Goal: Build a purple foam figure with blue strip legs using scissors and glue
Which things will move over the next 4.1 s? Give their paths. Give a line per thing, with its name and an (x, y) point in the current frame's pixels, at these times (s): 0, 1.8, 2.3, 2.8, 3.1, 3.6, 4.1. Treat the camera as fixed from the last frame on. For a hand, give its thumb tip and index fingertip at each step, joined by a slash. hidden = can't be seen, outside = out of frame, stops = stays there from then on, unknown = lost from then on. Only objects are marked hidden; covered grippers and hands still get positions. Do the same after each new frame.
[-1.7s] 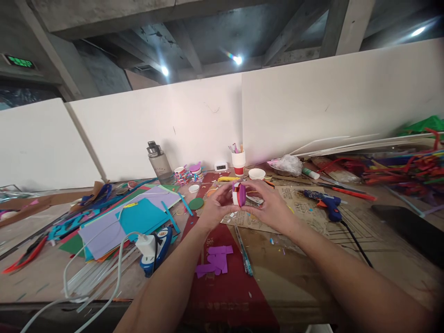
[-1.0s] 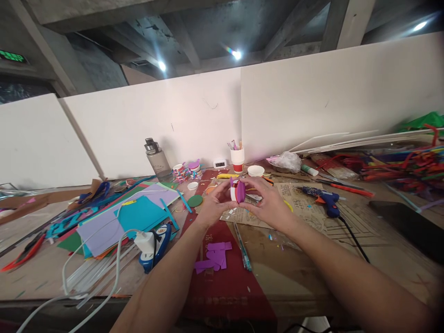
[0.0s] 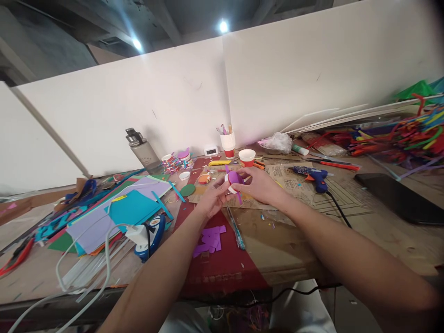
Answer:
white cup piece with orange disc and purple tabs: (232, 185) (214, 177) (212, 174) (209, 175) (209, 174) (218, 176) (220, 177)
red cup piece with purple foam disc: (234, 179) (242, 202) stops
blue hot glue gun: (314, 176) (314, 176) (290, 169) (265, 162) (248, 157) (251, 166) (251, 166)
left hand: (230, 182)/(233, 177) (207, 174)/(213, 169) (206, 174)/(209, 168) (205, 174)/(206, 168) (205, 175)/(206, 168) (214, 181)/(215, 169) (217, 183)/(217, 167)

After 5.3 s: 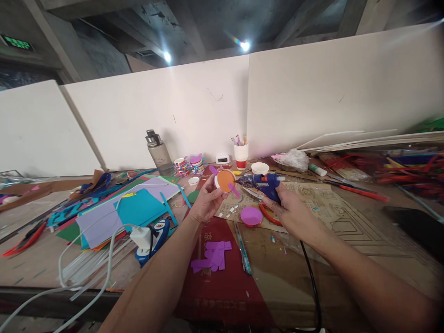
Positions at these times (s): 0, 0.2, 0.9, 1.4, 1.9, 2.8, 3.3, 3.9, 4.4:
white cup piece with orange disc and purple tabs: (225, 181) (224, 180) (232, 190) (233, 191) (232, 193) (234, 195) (232, 195) (231, 195) (235, 190)
blue hot glue gun: (266, 183) (265, 184) (269, 181) (267, 183) (258, 191) (266, 185) (260, 191) (259, 191) (275, 177)
left hand: (225, 189)/(221, 168) (224, 189)/(221, 168) (224, 189)/(235, 181) (223, 184)/(237, 183) (224, 183)/(237, 184) (222, 185)/(240, 184) (222, 183)/(237, 182) (222, 184)/(238, 183) (228, 189)/(235, 181)
right hand: (263, 198)/(260, 192) (263, 198)/(258, 189) (264, 196)/(260, 189) (263, 197)/(259, 190) (259, 205)/(257, 202) (263, 199)/(258, 189) (259, 205)/(260, 207) (259, 205)/(258, 204) (271, 188)/(276, 193)

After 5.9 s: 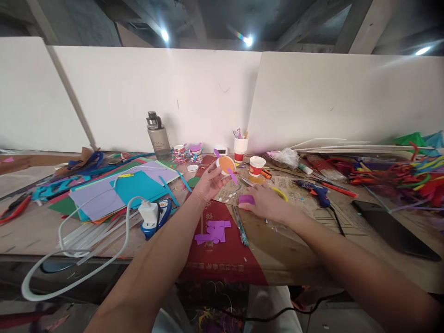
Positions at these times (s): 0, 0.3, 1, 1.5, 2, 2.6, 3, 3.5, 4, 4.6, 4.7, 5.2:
white cup piece with orange disc and purple tabs: (226, 166) (229, 168) (240, 178) (241, 181) (241, 181) (241, 184) (240, 184) (239, 178) (242, 181) (245, 180) (245, 181) (245, 191)
red cup piece with purple foam disc: (248, 198) (249, 193) (250, 179) (249, 181) (249, 181) (245, 177) (246, 179) (246, 179) (250, 184) (246, 184) stops
left hand: (223, 167)/(223, 160) (226, 172)/(227, 160) (246, 190)/(246, 167) (247, 193)/(248, 169) (247, 192)/(249, 169) (239, 176)/(247, 176) (240, 180)/(246, 176) (242, 184)/(244, 168) (247, 192)/(252, 177) (248, 184)/(248, 179) (248, 183)/(248, 180) (247, 181)/(247, 185)

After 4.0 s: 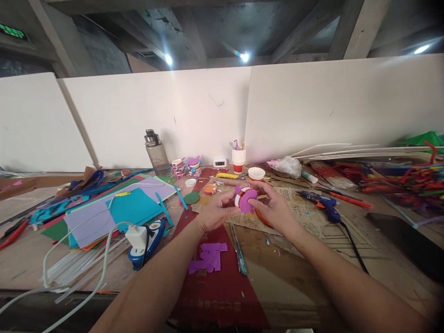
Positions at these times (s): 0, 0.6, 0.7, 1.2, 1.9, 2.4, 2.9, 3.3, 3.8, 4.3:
white cup piece with orange disc and purple tabs: (239, 198) (242, 197) (242, 198) (243, 208) (234, 208) (234, 207) (234, 211) (234, 211) (234, 211) hidden
red cup piece with purple foam disc: (248, 201) (244, 200) (243, 200) (244, 202) (234, 199) stops
left hand: (244, 212)/(249, 193) (245, 201)/(246, 194) (245, 200)/(246, 195) (244, 198)/(245, 200) (238, 195)/(233, 199) (237, 197)/(233, 200) (224, 191)/(222, 194) (220, 189)/(220, 193) (226, 184)/(229, 185) unknown
right hand: (249, 200)/(247, 185) (248, 199)/(246, 196) (248, 199)/(246, 197) (246, 200)/(247, 203) (248, 200)/(248, 202) (248, 197)/(249, 204) (249, 201)/(254, 212) (281, 189)/(292, 197) (261, 187)/(258, 195) (262, 230)/(253, 233)

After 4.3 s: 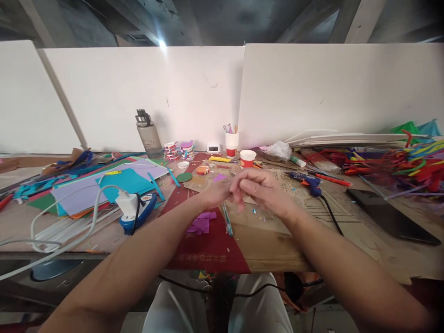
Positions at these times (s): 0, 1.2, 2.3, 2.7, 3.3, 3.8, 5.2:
white cup piece with orange disc and purple tabs: hidden (222, 187) (232, 187) (233, 187) stops
red cup piece with purple foam disc: (220, 179) (225, 180) (234, 179) (235, 178) (237, 180) stops
teal marker pen: (228, 222) (228, 222) (266, 179) (263, 181) stops
right hand: (242, 181)/(236, 189) (228, 209)/(227, 214) (243, 169)/(244, 167) stops

